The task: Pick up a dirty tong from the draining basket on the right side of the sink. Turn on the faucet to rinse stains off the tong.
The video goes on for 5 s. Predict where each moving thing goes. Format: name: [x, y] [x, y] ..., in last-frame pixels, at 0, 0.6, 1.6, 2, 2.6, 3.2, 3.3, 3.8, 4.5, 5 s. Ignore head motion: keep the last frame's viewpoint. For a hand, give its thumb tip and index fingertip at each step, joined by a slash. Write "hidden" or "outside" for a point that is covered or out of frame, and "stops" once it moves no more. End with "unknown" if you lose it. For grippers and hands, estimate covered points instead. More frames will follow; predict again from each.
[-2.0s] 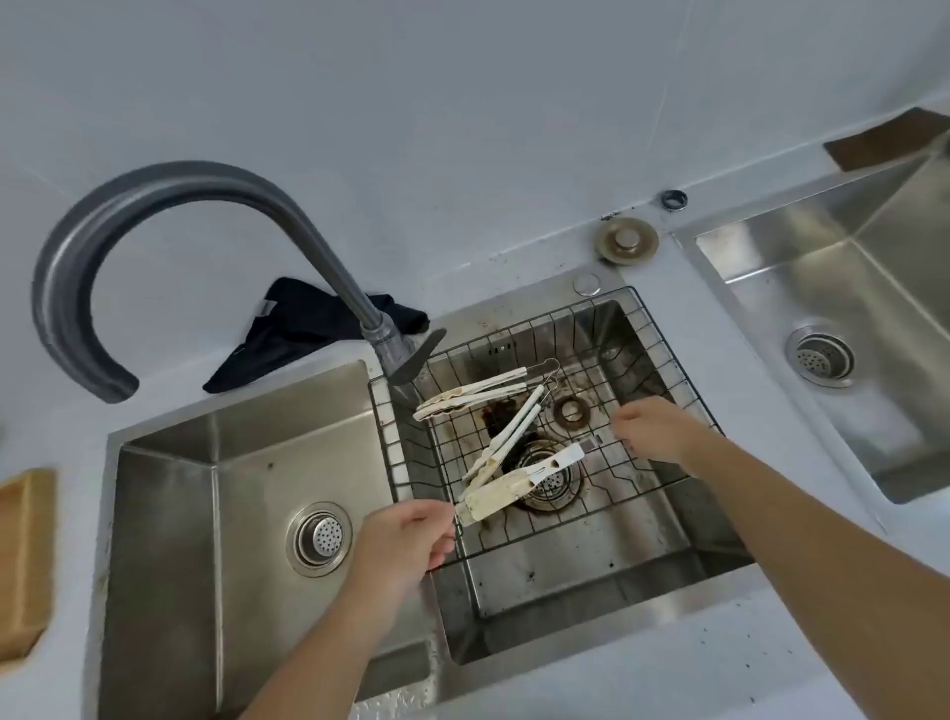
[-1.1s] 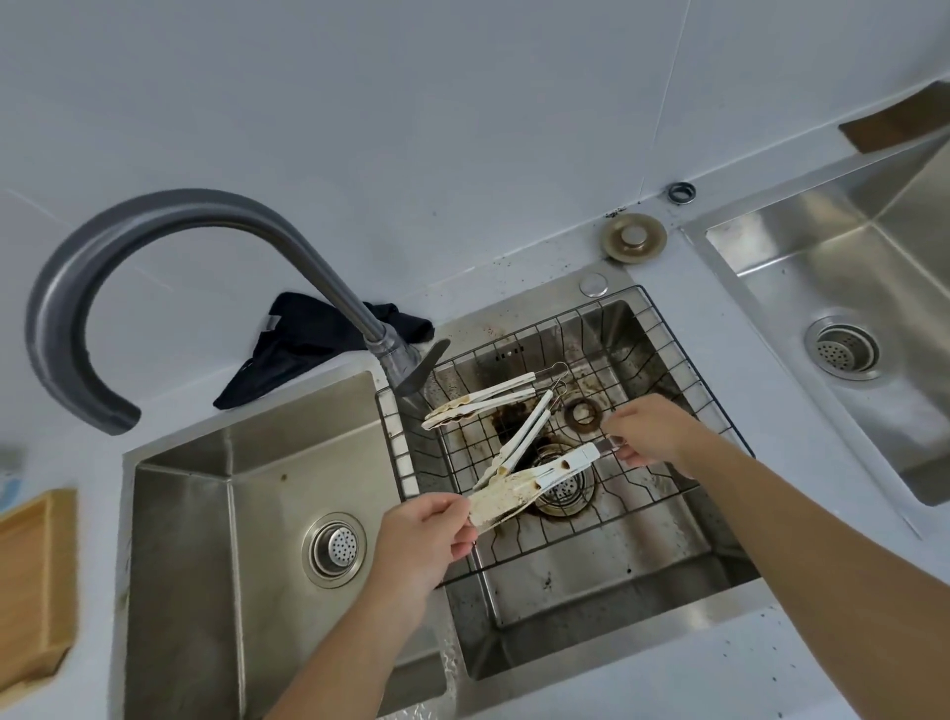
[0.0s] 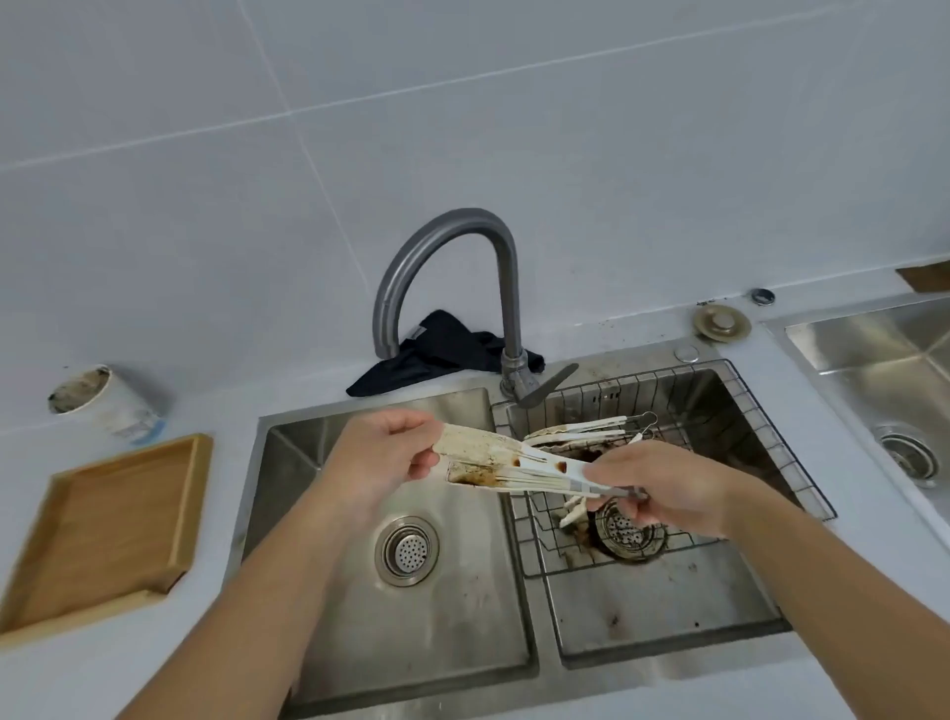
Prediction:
white tongs with metal hinge: [531, 466] [437, 456] [419, 477] [412, 465] [393, 469] [390, 477] [390, 477] [389, 475] [413, 458] [409, 452]
gray metal faucet lever: [551, 383] [551, 383] [551, 383] [544, 387] [546, 392] [545, 394] [544, 393] [545, 393] [532, 394] [532, 394]
left hand: [436, 429]/[444, 431] [386, 482]/[400, 493] [407, 461]/[413, 459] [400, 449]/[407, 449] [383, 458]/[390, 457] [382, 465]/[387, 466] [380, 465]/[386, 465] [379, 464]/[385, 465] [406, 445]/[413, 449] [424, 453]/[432, 453]
right hand: [577, 471]/[569, 493] [469, 480]/[468, 493] [465, 459]/[465, 475] [538, 385]/[541, 361] [552, 374]/[560, 382] [551, 380]/[560, 390] [551, 380]/[561, 390] [553, 383]/[562, 391] [419, 458]/[414, 471] [425, 451]/[428, 472]

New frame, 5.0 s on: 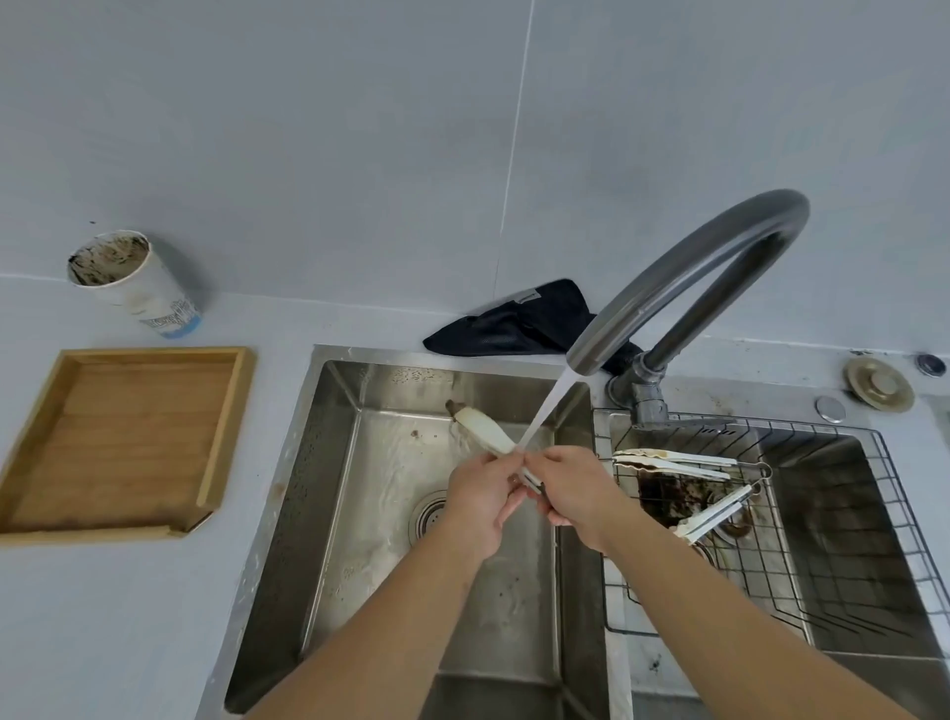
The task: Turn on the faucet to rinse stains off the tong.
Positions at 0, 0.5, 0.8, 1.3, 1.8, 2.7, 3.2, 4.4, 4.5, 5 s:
white tongs with metal hinge: [502, 447] [524, 466] [533, 463] [545, 466] [550, 472] [508, 409] [533, 398] [546, 451] [542, 454] [578, 473]
left hand: [519, 452]/[525, 453] [492, 422]/[488, 422] [531, 436]/[493, 409] [545, 444]/[507, 410] [500, 413]/[508, 408] [536, 442]/[532, 423] [533, 426]/[546, 436] [520, 449]/[525, 443] [501, 441]/[501, 436] [541, 451]/[527, 415]
right hand: [524, 452]/[525, 481] [554, 485]/[541, 499] [564, 478]/[548, 496] [562, 489]/[560, 464] [546, 506]/[562, 488] [543, 407]/[510, 434] [569, 427]/[551, 447] [583, 465]/[573, 509] [583, 474]/[562, 518] [631, 473]/[607, 483]

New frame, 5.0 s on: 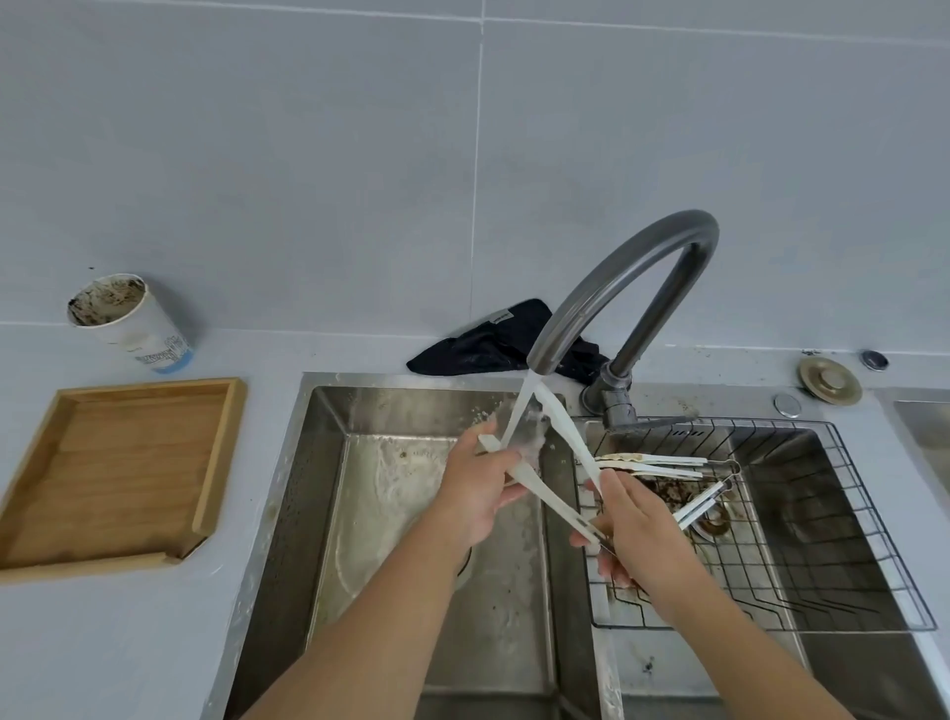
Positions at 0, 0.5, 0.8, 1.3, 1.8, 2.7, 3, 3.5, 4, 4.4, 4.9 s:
white tongs with metal hinge: [555, 475] [525, 458] [497, 453] [488, 436] [472, 438] [525, 456] [558, 464] [562, 467] [518, 465] [531, 488] [539, 486]
left hand: [520, 458]/[506, 426] [463, 408]/[474, 410] [448, 423]/[450, 401] [469, 442]/[458, 415] [480, 453]/[438, 438] [483, 452]/[486, 444] [491, 436]/[507, 427] [492, 421]/[502, 427] [477, 431]/[492, 421] [520, 455]/[489, 423] [525, 447]/[511, 426]
right hand: [601, 469]/[580, 481] [519, 493]/[535, 463] [513, 476]/[506, 474] [501, 423]/[499, 469] [482, 417]/[487, 461] [540, 437]/[541, 494] [584, 452]/[564, 497] [593, 456]/[581, 467] [529, 495]/[522, 498] [547, 499]/[534, 529] [561, 502]/[549, 529]

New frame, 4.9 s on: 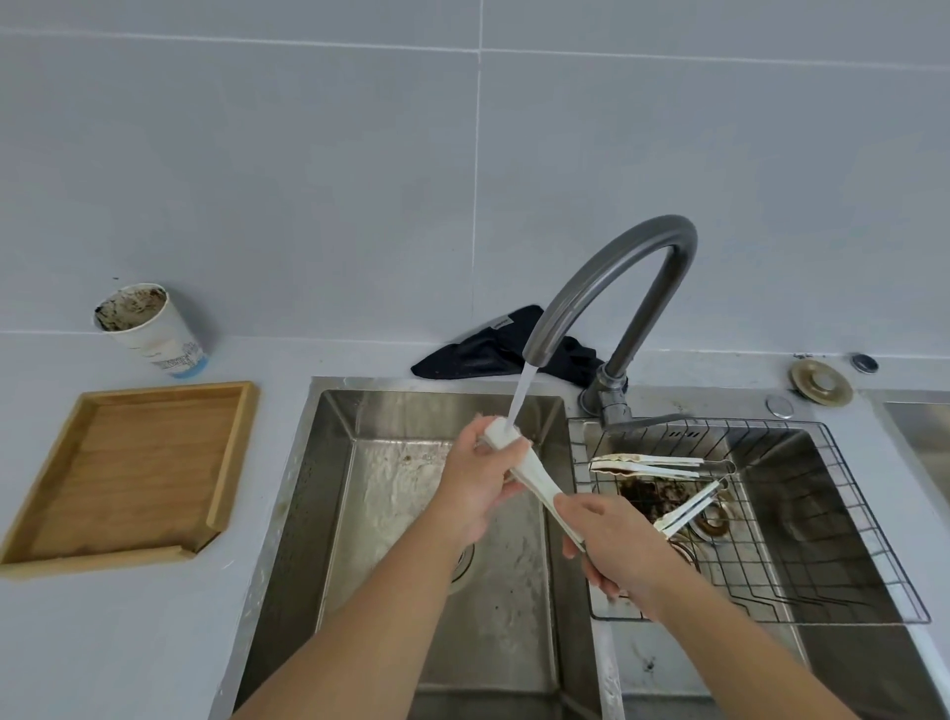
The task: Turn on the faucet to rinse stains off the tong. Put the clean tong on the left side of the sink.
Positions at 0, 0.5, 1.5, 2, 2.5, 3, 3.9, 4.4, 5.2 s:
white tongs with metal hinge: [537, 478] [525, 486] [434, 594] [386, 599] [379, 599] [384, 602] [386, 588] stops
left hand: [524, 443]/[510, 424] [476, 438]/[496, 442] [420, 600]/[390, 568] [367, 595]/[371, 571] [356, 589]/[370, 578] [351, 593]/[371, 583] [310, 584]/[328, 585] [369, 575]/[385, 571] [589, 539]/[594, 538]
right hand: [558, 493]/[546, 519] [554, 508]/[542, 530] [429, 622]/[448, 604] [380, 621]/[390, 591] [411, 579]/[384, 601] [425, 577]/[395, 602] [472, 572]/[438, 588] [586, 555]/[543, 563] [826, 525]/[770, 528]

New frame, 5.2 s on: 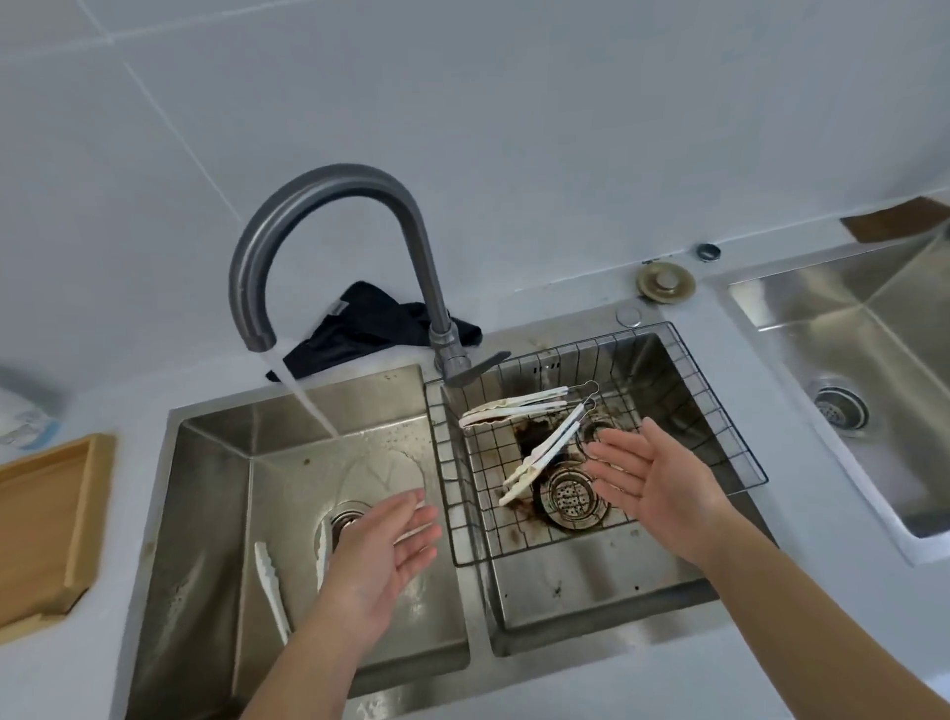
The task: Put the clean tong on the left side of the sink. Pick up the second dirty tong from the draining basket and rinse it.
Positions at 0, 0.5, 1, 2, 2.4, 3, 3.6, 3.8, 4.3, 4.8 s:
white tongs with metal hinge: [545, 445] [545, 445] [557, 436] [567, 425] [562, 428] [506, 440] [391, 453] [375, 467] [364, 457] [359, 448]
left hand: [416, 498]/[428, 495] [497, 456]/[503, 452] [537, 441]/[533, 434] [544, 440]/[546, 454] [533, 447]/[532, 468] [459, 443]/[471, 436] [401, 465]/[392, 454] [388, 463]/[381, 460] [362, 440]/[359, 438] [310, 415]/[317, 421]
right hand: [644, 422]/[603, 438] [630, 396]/[608, 409] [600, 381]/[598, 379] [622, 398]/[599, 384] [598, 433]/[574, 393] [532, 462]/[540, 440] [427, 479]/[436, 495] [405, 496]/[414, 511] [375, 469]/[382, 497] [369, 459]/[375, 486]

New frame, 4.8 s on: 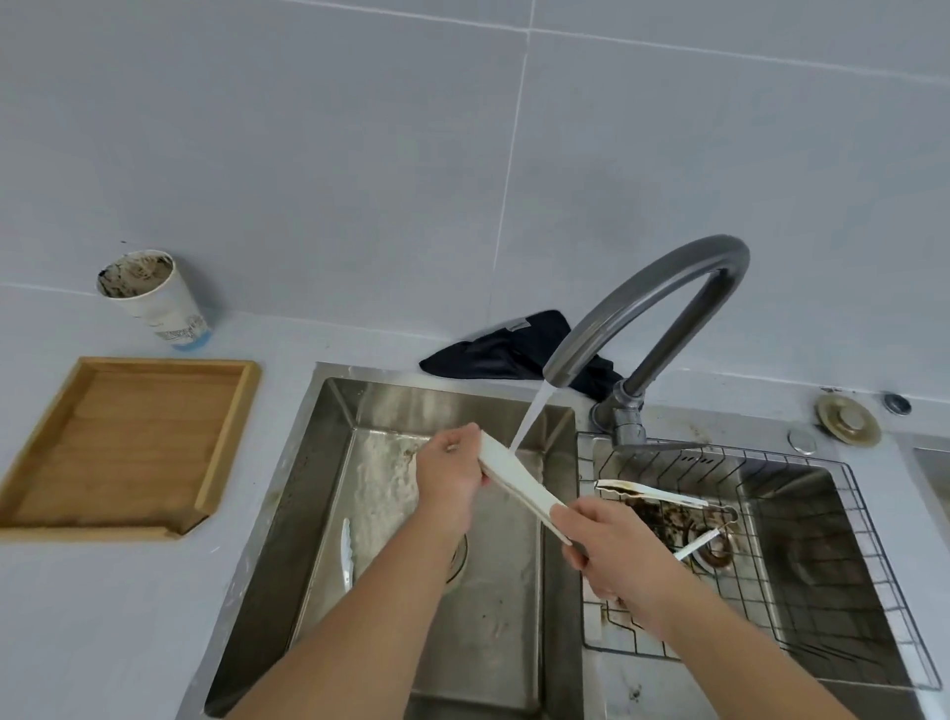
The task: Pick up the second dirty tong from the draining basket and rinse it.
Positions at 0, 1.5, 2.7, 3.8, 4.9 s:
white tongs with metal hinge: [524, 484] [517, 467] [516, 462] [498, 426] [506, 454]
left hand: [479, 428]/[480, 436] [505, 423]/[470, 406] [473, 425]/[478, 419] [521, 462]/[521, 450] [480, 467]/[495, 477]
right hand: [552, 507]/[551, 538] [532, 500]/[541, 484] [524, 483]/[534, 475] [515, 450]/[516, 452] [533, 476]/[522, 466]

